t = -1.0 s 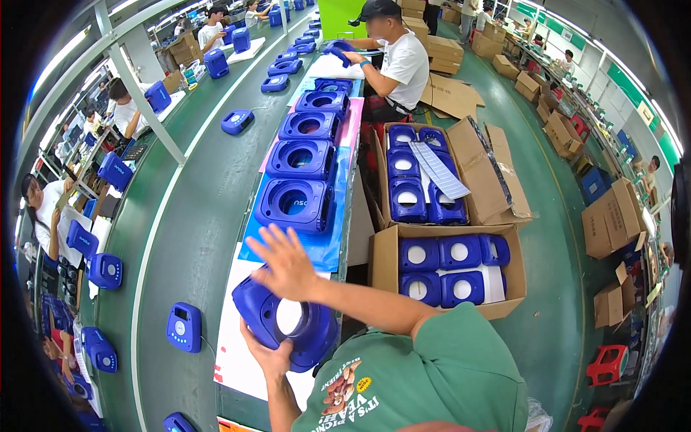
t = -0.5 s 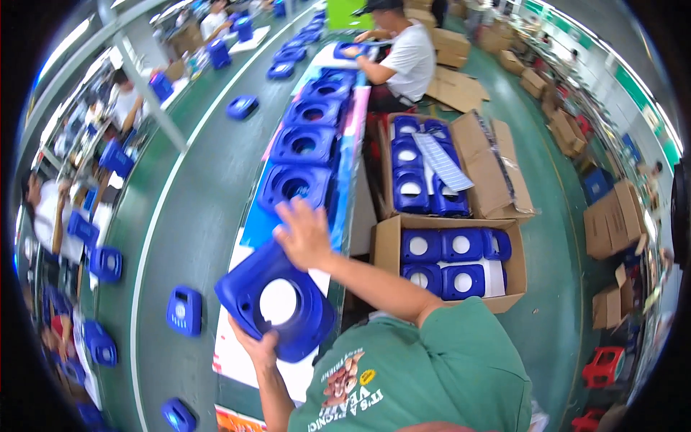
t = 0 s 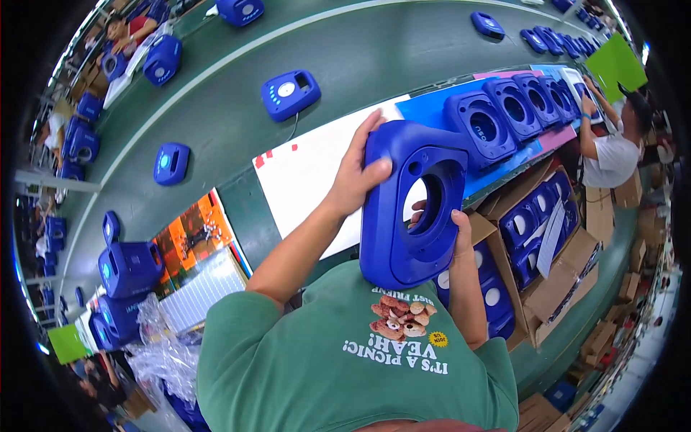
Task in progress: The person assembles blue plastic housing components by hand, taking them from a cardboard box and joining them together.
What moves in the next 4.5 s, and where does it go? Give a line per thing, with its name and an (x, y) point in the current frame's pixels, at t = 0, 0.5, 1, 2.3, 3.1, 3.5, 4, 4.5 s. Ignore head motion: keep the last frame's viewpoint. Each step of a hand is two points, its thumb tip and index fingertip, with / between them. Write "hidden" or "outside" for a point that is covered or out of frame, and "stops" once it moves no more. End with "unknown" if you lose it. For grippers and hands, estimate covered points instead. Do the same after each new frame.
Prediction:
blue plastic speaker housing: (415, 205) (402, 204) (397, 203) (406, 186) (380, 188) (378, 189) (418, 198) (393, 186)
left hand: (388, 157)/(380, 119) (337, 130)/(371, 122) (349, 146)/(374, 141) (371, 201)/(376, 161) (354, 180)/(404, 183) (350, 176)/(393, 176) (390, 198)/(385, 154) (392, 199)/(400, 186)
right hand: (456, 209)/(426, 197) (441, 219)/(444, 184) (456, 209)/(459, 180) (446, 172)/(469, 137) (391, 243)/(412, 185) (387, 244)/(412, 183) (443, 196)/(413, 187) (427, 175)/(404, 176)

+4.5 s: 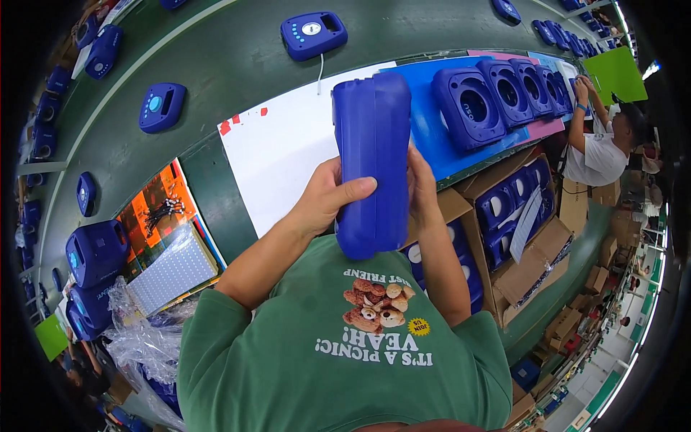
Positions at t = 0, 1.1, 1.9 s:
blue plastic speaker housing: (373, 164) (427, 115) (434, 112)
right hand: (410, 151)/(382, 149) (392, 125)/(415, 112) (332, 216)/(348, 188)

